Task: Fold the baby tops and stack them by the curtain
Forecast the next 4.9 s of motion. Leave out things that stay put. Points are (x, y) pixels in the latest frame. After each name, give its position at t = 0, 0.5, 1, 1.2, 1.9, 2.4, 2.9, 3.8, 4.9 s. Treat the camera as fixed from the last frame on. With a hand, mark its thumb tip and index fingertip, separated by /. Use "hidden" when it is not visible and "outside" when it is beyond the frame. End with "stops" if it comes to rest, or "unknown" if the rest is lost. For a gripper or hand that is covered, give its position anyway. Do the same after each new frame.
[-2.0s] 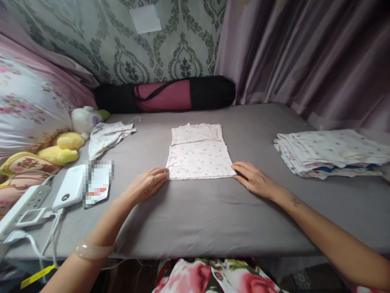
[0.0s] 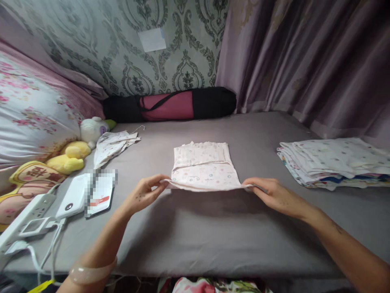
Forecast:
pale pink patterned baby top: (204, 168) (204, 160) stops
left hand: (168, 185)/(172, 184) (174, 155)/(177, 154) (176, 151)/(178, 149) (177, 150)/(178, 149) (177, 148)/(176, 151) (199, 154)/(199, 151) (202, 162)/(200, 152) (203, 158)/(202, 156) (199, 154)/(200, 147)
right hand: (251, 187)/(242, 188) (232, 148)/(229, 147) (228, 144)/(228, 143) (228, 144)/(228, 144) (228, 145)/(230, 147) (207, 150)/(205, 147) (203, 155)/(203, 148) stops

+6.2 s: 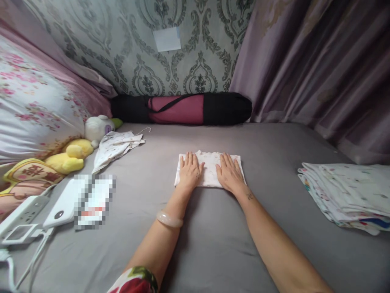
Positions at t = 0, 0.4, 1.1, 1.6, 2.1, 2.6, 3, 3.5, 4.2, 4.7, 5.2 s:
left hand: (203, 163)/(195, 155) (201, 164)/(193, 156) (195, 162)/(187, 155) (192, 164)/(185, 156) (197, 164)/(190, 155) (199, 163)/(191, 155) (203, 167)/(197, 158) (209, 170)/(206, 159) (192, 163)/(194, 157) (195, 164)/(196, 156) (203, 165)/(201, 156)
right hand: (218, 165)/(221, 155) (218, 166)/(221, 156) (225, 163)/(228, 155) (228, 164)/(232, 156) (222, 164)/(227, 155) (221, 164)/(225, 155) unknown

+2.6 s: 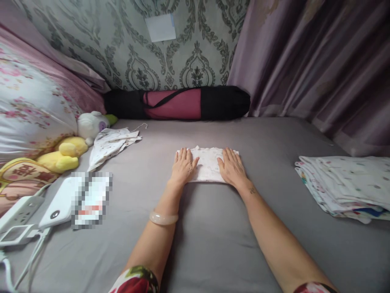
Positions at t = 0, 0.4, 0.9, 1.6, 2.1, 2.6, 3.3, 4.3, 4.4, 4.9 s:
pale pink patterned baby top: (208, 164) (208, 166) (209, 165) (209, 166) (208, 165) (208, 165) (209, 165) (211, 165) (211, 164) (218, 149)
left hand: (197, 159)/(189, 150) (202, 163)/(196, 153) (208, 165)/(204, 155) (190, 158)/(192, 153) (193, 159)/(194, 152) (201, 160)/(199, 152) (185, 153)/(188, 151) (185, 153)/(185, 153) (184, 152)/(183, 152) (184, 145)/(186, 144)

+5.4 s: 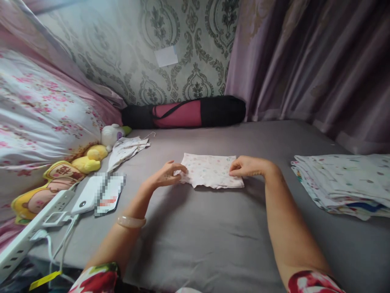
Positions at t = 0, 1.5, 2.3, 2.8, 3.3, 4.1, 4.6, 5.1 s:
left hand: (178, 176)/(187, 174) (206, 165)/(202, 157) (196, 163)/(193, 156) (194, 162)/(191, 156) (195, 161)/(193, 154) (188, 151)/(193, 154) (179, 147)/(186, 150) (181, 148)/(187, 151)
right hand: (232, 175)/(231, 177) (213, 165)/(217, 156) (222, 166)/(228, 157) (221, 164)/(227, 157) (208, 163)/(213, 155) (195, 163)/(202, 156) (193, 165)/(199, 156) (180, 168)/(186, 158)

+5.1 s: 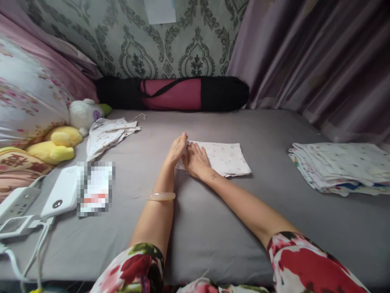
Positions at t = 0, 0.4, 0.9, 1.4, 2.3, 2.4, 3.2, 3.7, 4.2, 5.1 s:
pale pink patterned baby top: (213, 159) (217, 159) (213, 158) (213, 159) (211, 160) (211, 160) (213, 159) (206, 160) (242, 158) outside
left hand: (184, 133)/(189, 137) (197, 144)/(201, 140) (206, 156)/(206, 147) (210, 155)/(208, 147) (198, 149)/(192, 143) (198, 150)/(192, 143) (186, 153)/(182, 158) (188, 154)/(185, 156) (232, 142)/(223, 135) (349, 146)/(347, 134)
right hand: (183, 155)/(187, 145) (203, 153)/(204, 143) (210, 156)/(211, 145) (216, 154)/(219, 145) (225, 151)/(231, 144) (225, 150)/(231, 144) (241, 155)/(243, 158) (236, 162)/(240, 165) (270, 154)/(275, 155) outside

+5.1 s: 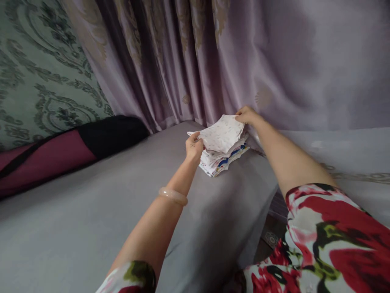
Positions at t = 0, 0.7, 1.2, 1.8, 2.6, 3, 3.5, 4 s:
pale pink patterned baby top: (220, 133) (220, 140) (218, 139) (215, 142) (203, 147) (203, 147) hidden hidden
left hand: (202, 140)/(200, 132) (206, 149)/(204, 144) (212, 151)/(208, 147) (198, 167)/(196, 162) (78, 220)/(87, 215) (65, 223)/(74, 219) outside outside
right hand: (237, 119)/(235, 118) (237, 129)/(237, 127) (230, 128)/(231, 128) (223, 135)/(225, 133) unknown

